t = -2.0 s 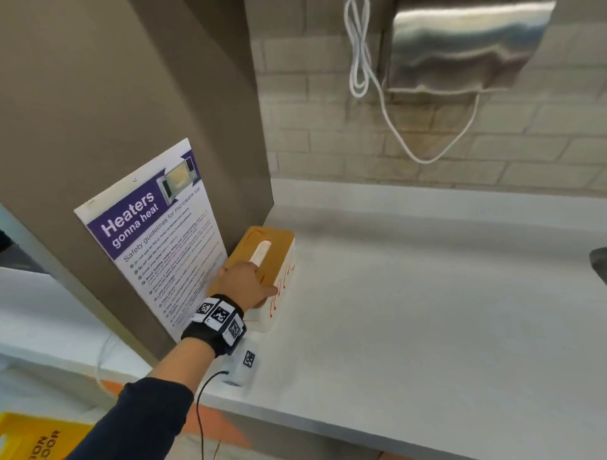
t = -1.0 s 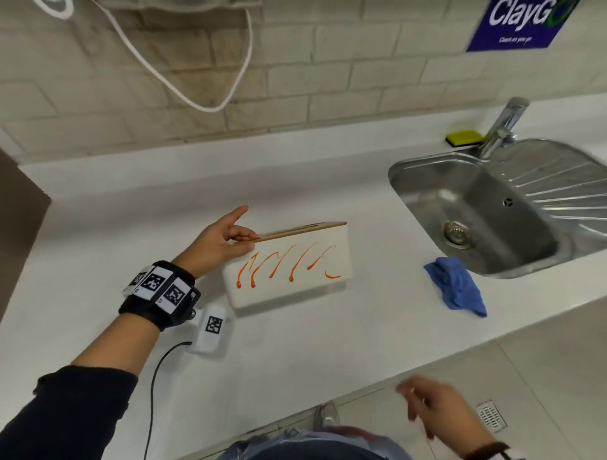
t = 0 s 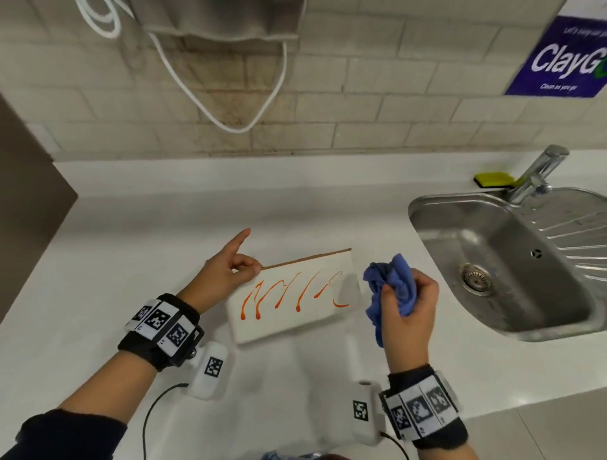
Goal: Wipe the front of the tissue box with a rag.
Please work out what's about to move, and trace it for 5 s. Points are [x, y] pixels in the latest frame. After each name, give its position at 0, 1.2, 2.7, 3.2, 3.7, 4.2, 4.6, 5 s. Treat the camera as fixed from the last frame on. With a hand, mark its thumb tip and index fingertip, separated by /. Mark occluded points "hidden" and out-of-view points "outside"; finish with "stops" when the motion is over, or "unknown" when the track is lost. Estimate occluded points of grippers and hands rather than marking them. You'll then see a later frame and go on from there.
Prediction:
white tissue box with wooden lid: [294, 295] [293, 293] [289, 291] [297, 280] [291, 286] [287, 289] [290, 284] [286, 294]
blue rag: [390, 287] [350, 382] [350, 277] [262, 290] [287, 333] [306, 282] [256, 336] [384, 313]
left hand: [260, 266]/[251, 227] [260, 260]/[237, 220] [255, 254]/[244, 221] [245, 243]/[246, 220] [243, 243]/[235, 218] [241, 245]/[235, 220] [246, 241]/[231, 217] [275, 301]/[233, 227]
right hand: [383, 281]/[396, 268] [374, 317]/[357, 312] [348, 280]/[358, 262] [241, 305]/[238, 272] [295, 310]/[288, 314] [309, 281]/[305, 272] [263, 329]/[257, 312] [411, 283]/[388, 287]

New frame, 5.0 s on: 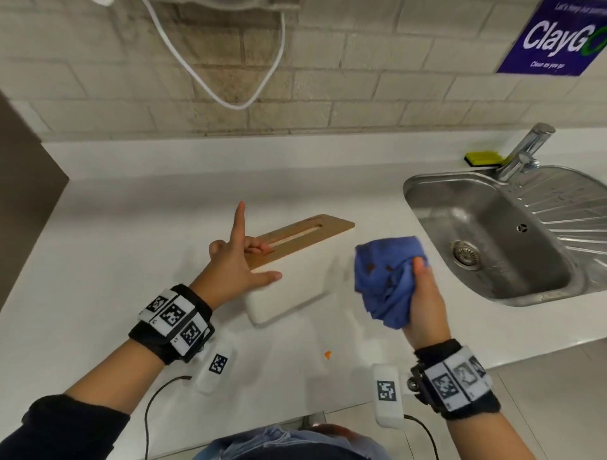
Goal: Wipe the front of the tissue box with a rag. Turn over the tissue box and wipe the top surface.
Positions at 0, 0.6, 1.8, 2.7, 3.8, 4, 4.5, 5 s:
white tissue box with wooden lid: [294, 266] [293, 270] [291, 270] [291, 266] [285, 266] [279, 254] [276, 243] [275, 240]
blue rag: [389, 279] [348, 261] [250, 249] [377, 242] [294, 212] [366, 216] [402, 262] [387, 297]
left hand: [283, 273]/[239, 202] [295, 317]/[250, 239] [254, 327]/[207, 235] [273, 316]/[221, 231] [263, 309]/[206, 225] [233, 283]/[184, 207] [344, 294]/[314, 252] [337, 267]/[305, 243]
right hand: [414, 250]/[391, 257] [354, 251]/[352, 248] [253, 222]/[252, 236] [404, 215]/[378, 212] [309, 191]/[291, 196] [386, 194]/[364, 190] [406, 257]/[397, 245] [395, 287]/[387, 283]

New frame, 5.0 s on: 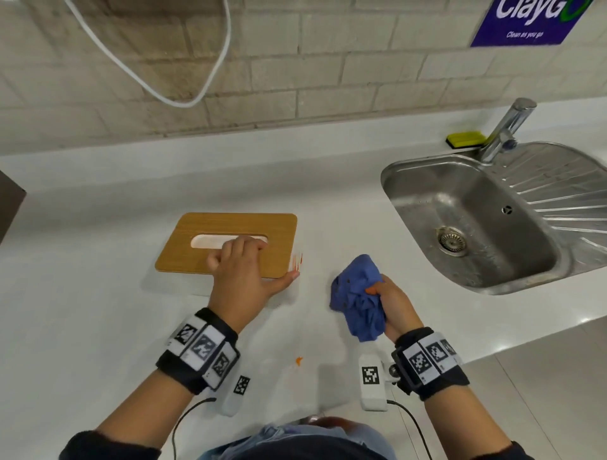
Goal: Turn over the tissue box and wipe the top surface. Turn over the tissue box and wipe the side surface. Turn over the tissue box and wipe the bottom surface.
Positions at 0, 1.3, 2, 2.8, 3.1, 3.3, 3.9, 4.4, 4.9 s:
white tissue box with wooden lid: [230, 247] [225, 231] [207, 237] [226, 240] [230, 246] [226, 245] [220, 236] [228, 269] [192, 260]
blue rag: [358, 297] [357, 310] [229, 195] [309, 239] [287, 184] [256, 215] [338, 233] [328, 229] [294, 241]
left hand: [297, 272]/[266, 247] [179, 211]/[205, 207] [177, 205]/[200, 207] [184, 217]/[210, 215] [188, 219]/[213, 217] [189, 219]/[214, 218] [179, 222]/[202, 215] [216, 325]/[231, 286] [220, 319]/[189, 280]
right hand: [367, 285]/[358, 282] [362, 304]/[354, 282] [236, 199]/[226, 185] [316, 227]/[302, 231] [305, 189]/[304, 172] [265, 229]/[253, 203] [346, 232]/[335, 229] [345, 242]/[326, 215] [294, 259]/[294, 231]

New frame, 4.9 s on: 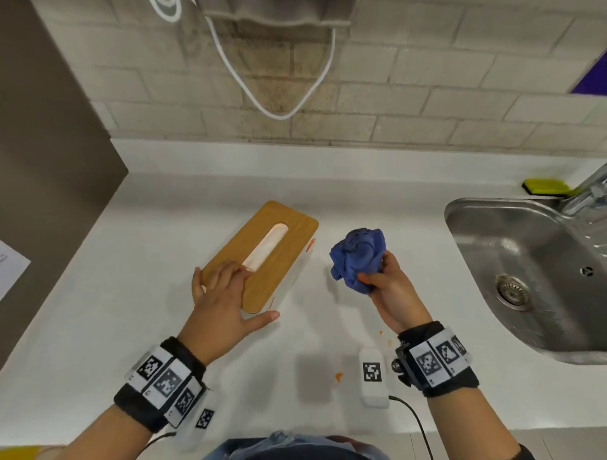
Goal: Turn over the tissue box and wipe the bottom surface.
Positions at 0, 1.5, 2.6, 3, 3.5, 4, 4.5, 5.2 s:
white tissue box with wooden lid: [263, 256] [270, 266] [278, 259] [275, 265] [270, 269] [267, 275] [249, 290] [251, 283]
blue rag: [358, 258] [293, 260] [248, 280] [250, 342] [279, 269] [350, 289] [298, 255] [319, 284]
left hand: [279, 316]/[255, 273] [223, 255]/[242, 264] [212, 255]/[241, 259] [211, 254]/[246, 259] [209, 253]/[242, 259] [221, 271]/[232, 263] [210, 281]/[220, 266] [216, 285]/[221, 264]
right hand: [357, 275]/[359, 248] [304, 256]/[290, 238] [253, 286]/[243, 264] [266, 331]/[241, 325] [289, 275]/[278, 260] [353, 267]/[350, 258] [295, 267]/[300, 250] [318, 289]/[308, 279]

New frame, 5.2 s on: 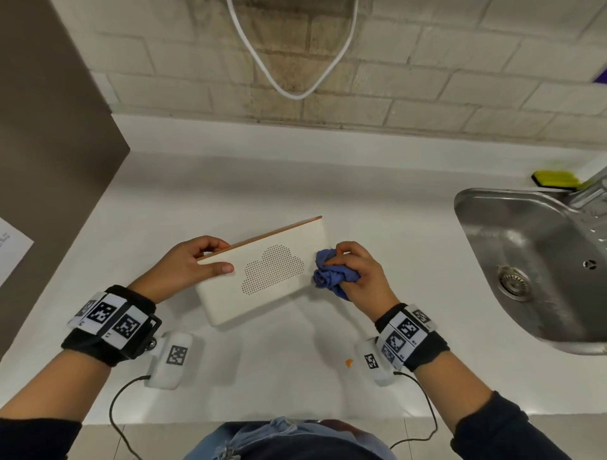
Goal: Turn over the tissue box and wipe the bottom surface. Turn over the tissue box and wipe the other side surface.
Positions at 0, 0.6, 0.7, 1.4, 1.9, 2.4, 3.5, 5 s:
white tissue box with wooden lid: [266, 269] [261, 276] [265, 272] [270, 260] [263, 247] [260, 244] [239, 220] [280, 237]
blue rag: [333, 272] [318, 251] [320, 268] [398, 289] [377, 284] [363, 291] [270, 194] [365, 234]
left hand: [231, 270]/[234, 250] [234, 268]/[235, 252] [233, 265]/[234, 251] [241, 278]/[244, 246] [288, 300]/[278, 247] [320, 282]/[287, 254] [212, 188]/[229, 198] [253, 214]/[260, 216]
right hand: [332, 277]/[322, 266] [317, 249]/[310, 233] [316, 263]/[309, 254] [413, 273]/[403, 261] [393, 272]/[384, 261] [366, 262]/[374, 258] [276, 213]/[273, 167] [380, 228]/[378, 218]

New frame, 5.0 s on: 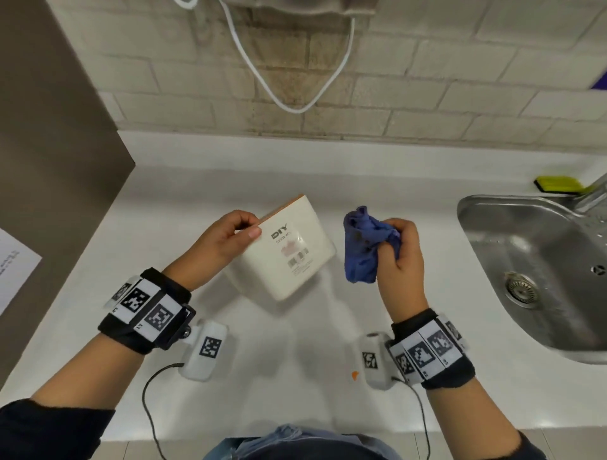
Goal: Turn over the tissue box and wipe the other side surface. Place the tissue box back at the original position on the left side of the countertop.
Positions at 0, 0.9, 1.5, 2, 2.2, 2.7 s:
white tissue box with wooden lid: [283, 249] [267, 235] [272, 239] [280, 255] [291, 280] [240, 256]
blue rag: [367, 245] [339, 231] [282, 285] [372, 231] [392, 233] [369, 259]
left hand: [256, 228]/[263, 229] [243, 202]/[254, 211] [244, 212]/[257, 217] [250, 235]/[259, 232] [286, 299]/[284, 263] [208, 302]/[221, 270]
right hand: [383, 239]/[380, 229] [354, 228]/[345, 212] [306, 285]/[284, 297] [388, 232]/[371, 222] [405, 232]/[407, 219] [389, 246]/[380, 248]

